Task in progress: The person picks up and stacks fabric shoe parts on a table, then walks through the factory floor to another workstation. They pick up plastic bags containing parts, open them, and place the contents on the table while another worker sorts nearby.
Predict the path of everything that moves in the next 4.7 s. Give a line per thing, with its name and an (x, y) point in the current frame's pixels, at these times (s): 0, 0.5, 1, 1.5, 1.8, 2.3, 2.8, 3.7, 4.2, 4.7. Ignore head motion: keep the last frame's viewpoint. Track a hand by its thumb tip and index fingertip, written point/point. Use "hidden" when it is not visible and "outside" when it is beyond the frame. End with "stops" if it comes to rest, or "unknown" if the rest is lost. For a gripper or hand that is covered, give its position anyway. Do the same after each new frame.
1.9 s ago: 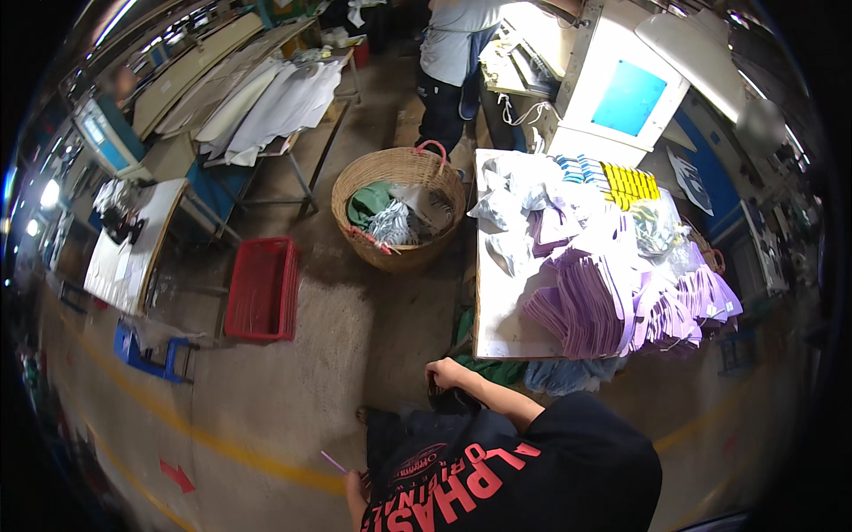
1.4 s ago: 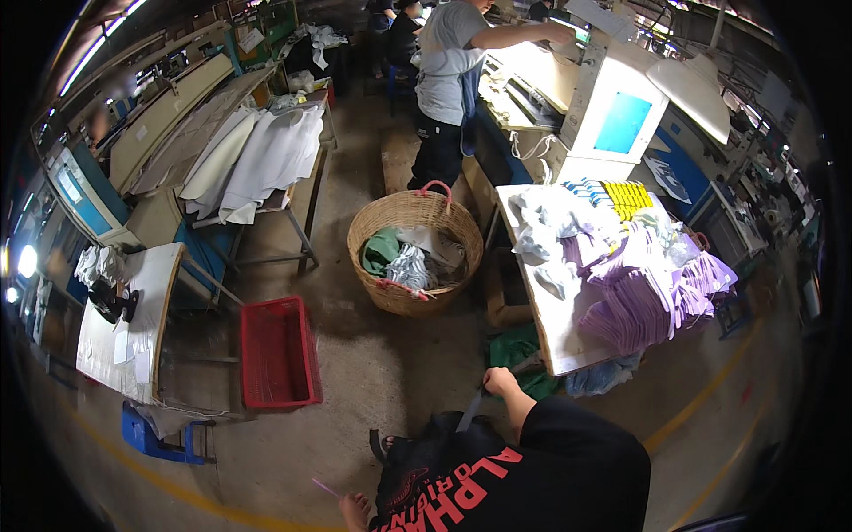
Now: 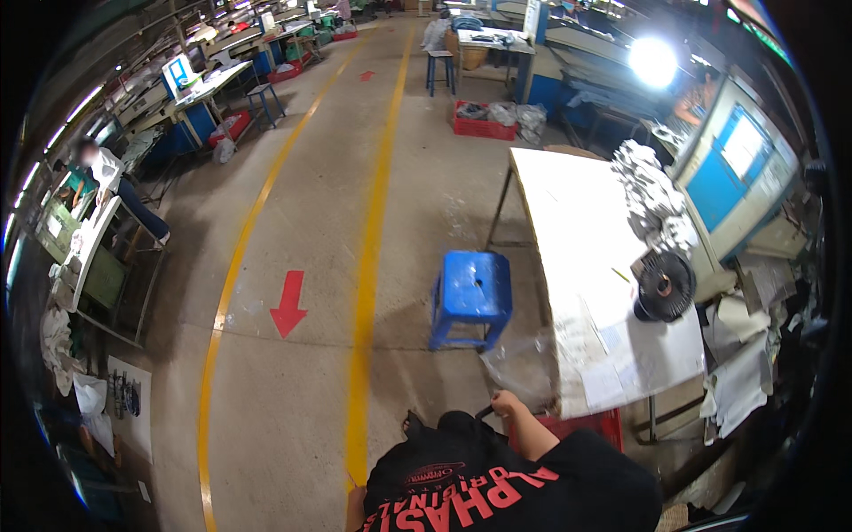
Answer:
pink pen: (351, 477) (356, 288) (321, 217) (332, 147) (333, 121) (329, 97) (327, 80) (326, 55) hidden hidden
left hand: (365, 482)/(369, 481) (361, 311)/(363, 314) (327, 225)/(325, 229) (332, 152)/(330, 154) (340, 127)/(336, 127) (325, 118)/(325, 120) (326, 81)/(326, 82) (324, 55)/(324, 58) (328, 58)/(329, 60) (323, 49)/(323, 50)
right hand: (490, 402)/(491, 403) (472, 336)/(469, 339) (441, 182)/(441, 184) (435, 184)/(433, 185) (425, 132)/(425, 134) (391, 88)/(391, 91) (395, 81)/(397, 83) (375, 57)/(376, 60) (363, 38)/(364, 40) (362, 45)/(361, 46)

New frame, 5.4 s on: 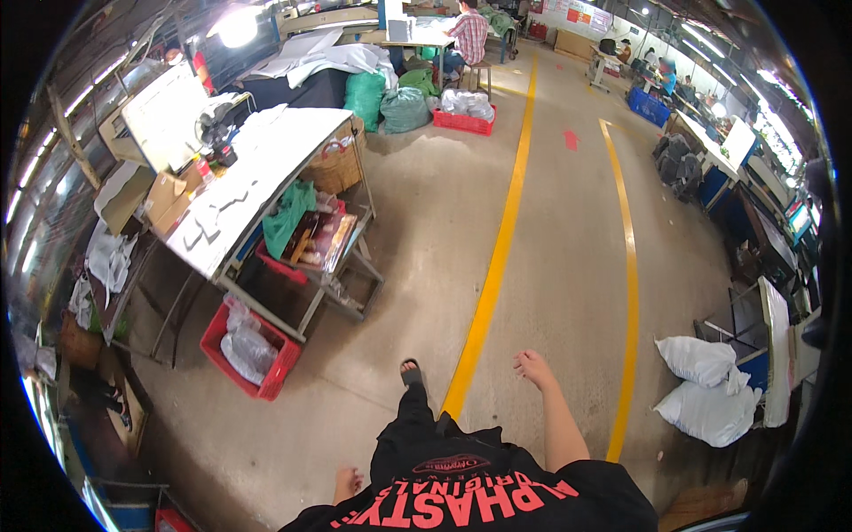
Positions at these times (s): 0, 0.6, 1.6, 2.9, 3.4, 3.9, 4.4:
pink pen: hidden (358, 230) (406, 119) (423, 61) (426, 81) (420, 78) (422, 93)
left hand: (355, 466)/(358, 465) (361, 257)/(356, 237) (402, 120)/(398, 124) (425, 60)/(424, 62) (428, 80)/(427, 83) (421, 77)/(420, 80) (428, 90)/(422, 91)
right hand: (519, 359)/(516, 361) (517, 330)/(513, 338) (477, 120)/(478, 126) (468, 64)/(466, 67) (472, 76)/(469, 80) (454, 86)/(453, 89) (427, 105)/(427, 108)

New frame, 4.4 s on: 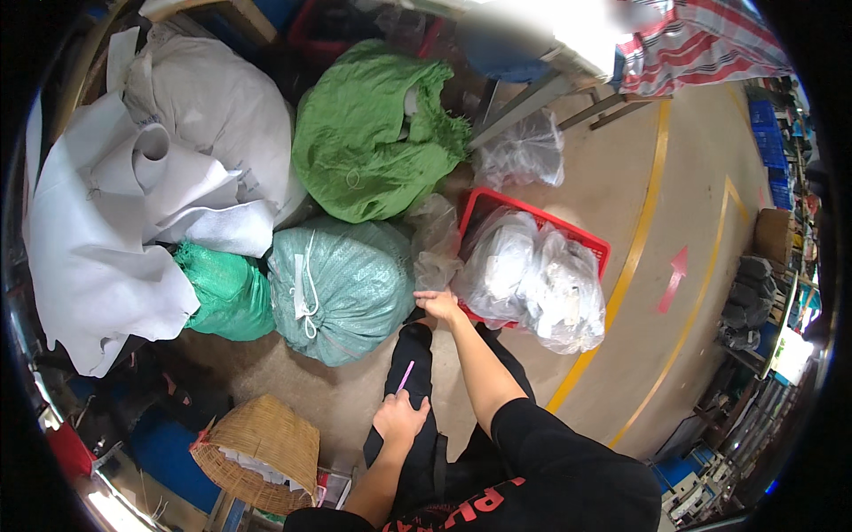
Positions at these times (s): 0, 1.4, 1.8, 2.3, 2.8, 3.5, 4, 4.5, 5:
pink pen: (405, 378) (290, 407) (293, 395) (325, 414) (292, 411) (291, 198) (285, 63) (268, 32) (159, 45)
clear plastic bag: (434, 243) (526, 353) (548, 258) (557, 262) (523, 282) (401, 208) (401, 114) (378, 125) (382, 104)
left hand: (425, 400)/(405, 402) (298, 415)/(308, 425) (300, 405)/(311, 415) (334, 425)/(343, 428) (304, 423)/(316, 427) (313, 230)/(321, 224) (272, 129)/(301, 113) (253, 118)/(284, 98) (165, 88)/(201, 71)
right hand: (419, 303)/(418, 295) (536, 351)/(535, 348) (552, 293)/(564, 247) (541, 308)/(547, 292) (483, 351)/(483, 320) (557, 165)/(557, 152) (434, 162)/(408, 162) (358, 158)/(350, 130) (450, 140)/(429, 118)

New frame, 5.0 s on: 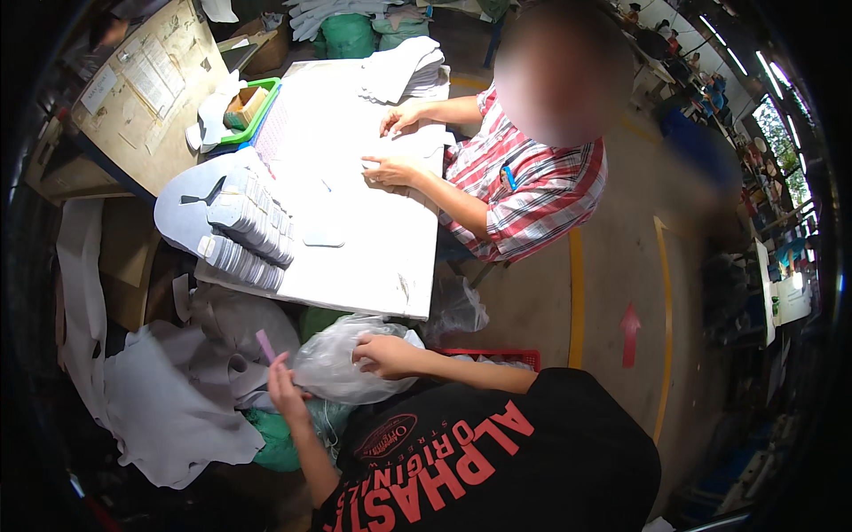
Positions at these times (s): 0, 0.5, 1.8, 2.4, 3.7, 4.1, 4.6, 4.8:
pink pen: (266, 347) (269, 397) (217, 406) (239, 390) (277, 394) (252, 411) (287, 365) (273, 359)
clear plastic bag: (343, 362) (316, 365) (297, 393) (338, 320) (348, 365) (335, 376) (353, 389) (347, 368)
translucent plastic bag: hidden (397, 268) (393, 286) stops
banded stack of small grey fabric pieces: (264, 222) (264, 222) (264, 222) (264, 222) (263, 218) (312, 246) (343, 363) (344, 371)
left hand: (281, 366)/(284, 355) (274, 402)/(279, 392) (229, 421)/(232, 412) (274, 404)/(270, 394) (311, 415)/(299, 394) (292, 409)/(270, 397) (331, 418)/(299, 377) (332, 411)/(290, 367)
right hand: (365, 368)/(358, 362) (457, 245)/(451, 236) (329, 360)/(322, 351) (337, 271)/(320, 284) (270, 194)/(263, 196) (346, 212)/(306, 222) (347, 338)/(329, 356) (335, 379)/(316, 351)

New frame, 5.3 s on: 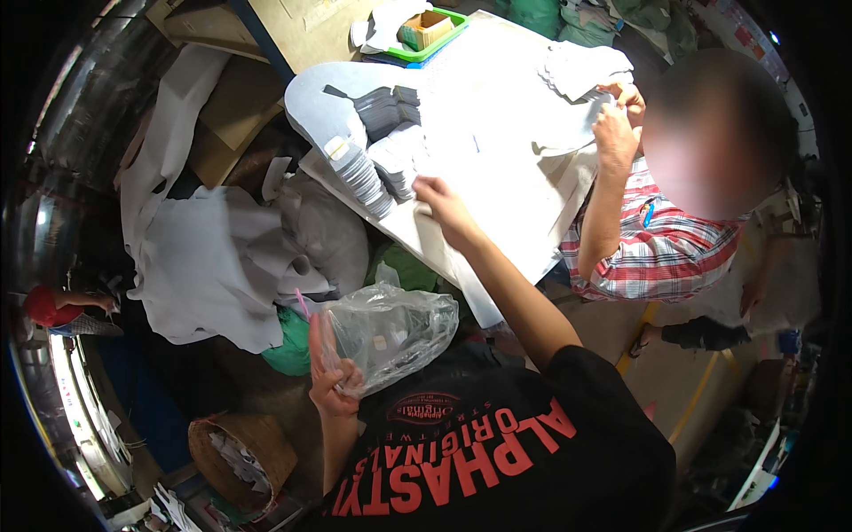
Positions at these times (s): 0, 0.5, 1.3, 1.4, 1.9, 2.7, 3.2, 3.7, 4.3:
pink pen: (302, 305) (296, 326) (360, 267) (374, 270) (322, 277) (264, 341) (250, 211) (266, 115) (257, 176)
clear plastic bag: (389, 335) (384, 343) (423, 323) (433, 331) (408, 333) (354, 353) (347, 273) (366, 201) (385, 247)
banded stack of small grey fabric pieces: (379, 342) (377, 352) (373, 347) (373, 346) (370, 343) (331, 362) hidden hidden hidden
banded stack of small grey fabric pieces: (398, 157) (403, 153) (471, 352) (457, 355) (437, 334) (383, 339) hidden hidden hidden
banded stack of small grey fabric pieces: (402, 189) (402, 189) (402, 189) (402, 189) (402, 189) (399, 172) (358, 306) (407, 229) (418, 261)
left hand: (338, 378)/(316, 316) (337, 391)/(307, 339) (378, 358)/(356, 287) (389, 371)/(372, 291) (334, 372)/(326, 294) (305, 410)/(273, 357) (289, 318)/(262, 234) (289, 223)/(273, 138) (295, 272)/(268, 190)
right hand: (413, 186)/(412, 182) (394, 156)/(422, 146) (434, 321)/(412, 321) (421, 333)/(404, 332) (422, 347)/(418, 326) (393, 165)/(426, 173) (383, 317)/(364, 283) (423, 251)/(429, 215) (494, 282)/(481, 278)

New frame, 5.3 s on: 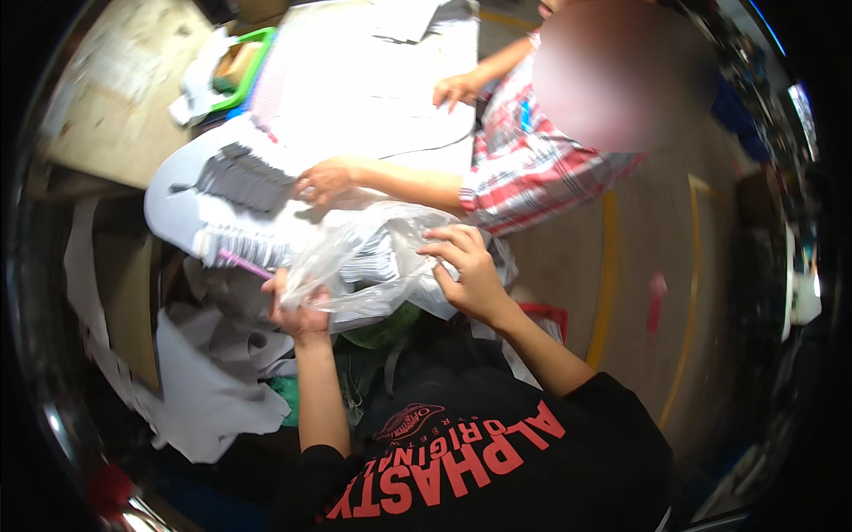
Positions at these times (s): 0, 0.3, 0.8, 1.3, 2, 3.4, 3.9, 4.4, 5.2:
pink pen: (245, 263) (279, 243) (330, 213) (308, 243) (315, 241) (313, 238) (299, 222) (233, 306) (259, 381)
clear plastic bag: (366, 263) (393, 244) (388, 255) (367, 258) (366, 261) (371, 259) (360, 262) (317, 320) (332, 370)
banded stack of small grey fabric pieces: (369, 259) (375, 243) (372, 234) (366, 256) (370, 261) (370, 261) (368, 258) (312, 308) (310, 350)
small label sheet: hidden hidden hidden (332, 93) (330, 96) (339, 87) (391, 237) (350, 274) (348, 325)
left hand: (268, 281)/(273, 297) (325, 276)/(335, 271) (345, 243)/(355, 244) (325, 257)/(330, 263) (328, 258)/(332, 262) (327, 255)/(331, 259) (323, 247)/(330, 246) (283, 339)/(280, 350) (306, 407)/(303, 411)
right hand: (438, 264)/(427, 250) (480, 276)/(475, 264) (466, 209)/(457, 207) (332, 108)/(351, 89) (336, 77)/(343, 76) (340, 83)/(341, 67) (404, 236)/(411, 226) (363, 270)/(375, 266) (358, 336)/(360, 328)

